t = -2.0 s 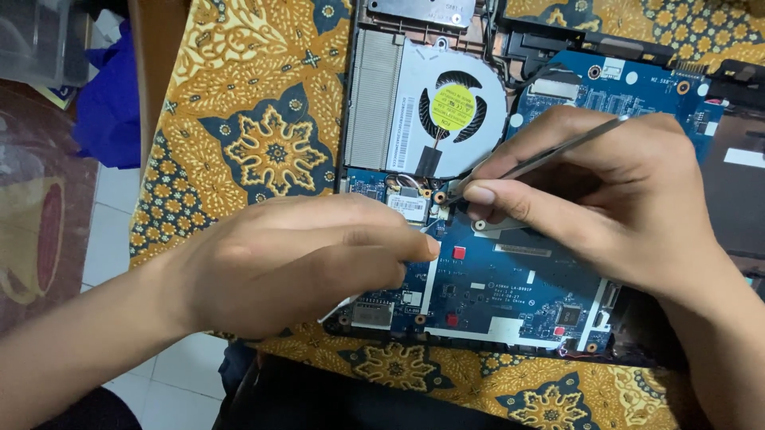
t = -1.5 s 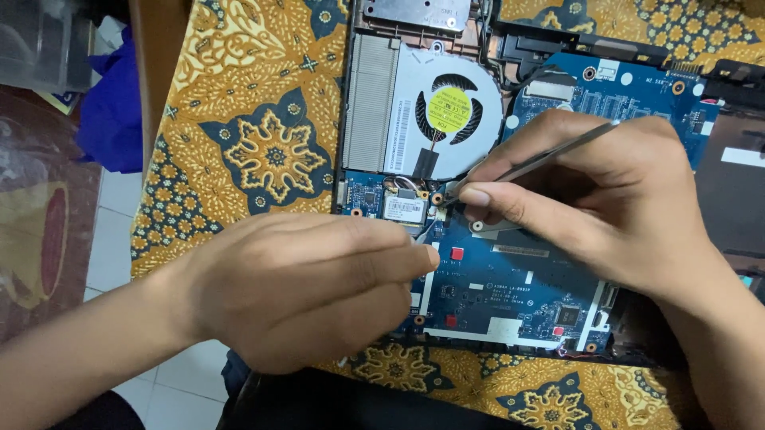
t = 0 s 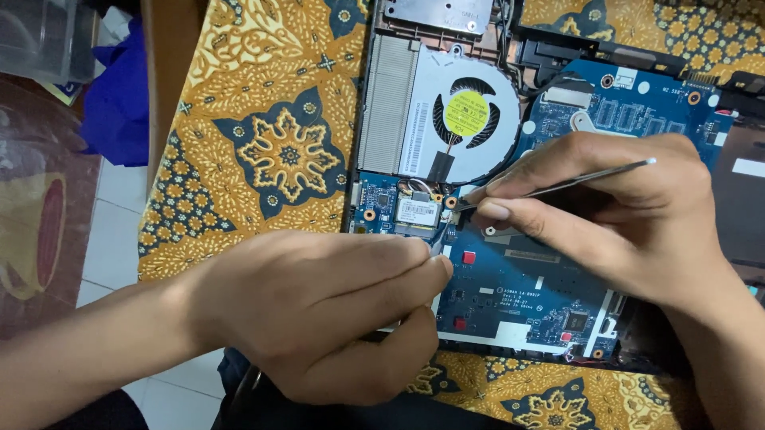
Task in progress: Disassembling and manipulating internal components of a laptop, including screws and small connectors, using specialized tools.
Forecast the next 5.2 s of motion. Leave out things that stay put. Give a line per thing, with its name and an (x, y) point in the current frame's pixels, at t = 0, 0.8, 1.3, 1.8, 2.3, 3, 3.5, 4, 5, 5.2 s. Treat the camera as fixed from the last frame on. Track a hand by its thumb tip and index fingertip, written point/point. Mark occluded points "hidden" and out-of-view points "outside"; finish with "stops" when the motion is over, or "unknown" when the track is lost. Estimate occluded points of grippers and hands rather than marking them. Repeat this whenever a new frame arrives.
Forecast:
left hand: (413, 347)/(422, 314) (411, 316)/(431, 280) (420, 339)/(417, 321) (410, 335)/(417, 319) (419, 348)/(422, 321) (422, 351)/(426, 319) (425, 351)/(423, 319) (416, 332)/(417, 317) (409, 313)/(436, 278) (408, 309)/(435, 281)
right hand: (491, 217)/(491, 194) (486, 215)/(487, 197) (486, 214)/(490, 197) (489, 217)/(489, 199) (500, 214)/(494, 197) (501, 220)/(502, 201) (496, 221)/(498, 204) stops

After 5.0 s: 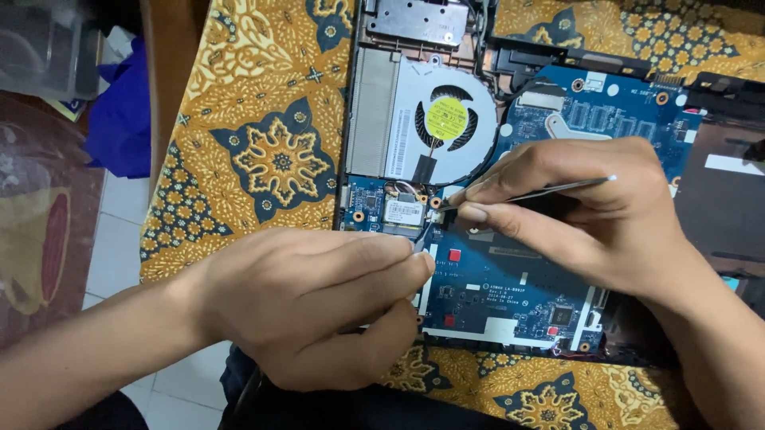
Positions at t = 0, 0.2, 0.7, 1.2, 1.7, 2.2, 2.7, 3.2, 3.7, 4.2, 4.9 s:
straight metal tweezers: (528, 195) (526, 193) (525, 194) (523, 191) (520, 193) (520, 191) (522, 191) (524, 183) stops
curved-tip metal tweezers: (421, 238) (420, 238) (418, 242) (420, 242) (419, 245) (419, 242) (419, 246) (417, 248) (424, 259) stops
left hand: (392, 307)/(417, 274) (391, 304)/(416, 277) (395, 307)/(407, 287) (393, 299)/(416, 274) (395, 309)/(420, 273) (392, 308)/(417, 276) (392, 306)/(418, 273) (386, 313)/(403, 287) (395, 327)/(395, 313) (393, 328)/(394, 317) (393, 332)/(386, 321)

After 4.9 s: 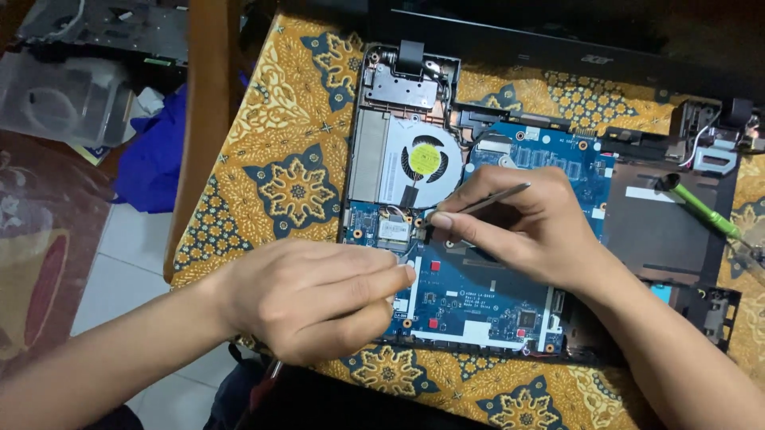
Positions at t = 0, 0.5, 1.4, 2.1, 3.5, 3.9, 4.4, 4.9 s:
straight metal tweezers: (476, 205) (477, 203) (520, 226) (481, 268) (484, 250) (514, 239) (534, 247) (520, 244)
curved-tip metal tweezers: (404, 257) (398, 254) (364, 217) (361, 195) (369, 207) (375, 211) (415, 229) (397, 217)
left hand: (382, 310)/(377, 306) (373, 311)/(377, 307) (371, 242)/(384, 209) (368, 201)/(370, 192) (368, 204)/(370, 203) (374, 210)/(374, 206) (391, 214)/(369, 241) (411, 220)/(402, 213)
right hand: (438, 224)/(440, 217) (442, 222)/(441, 215) (484, 245)/(488, 225) (450, 271)/(455, 248) (455, 250)/(464, 237) (483, 231)/(495, 227) (498, 248)/(513, 230) (492, 257)/(501, 232)

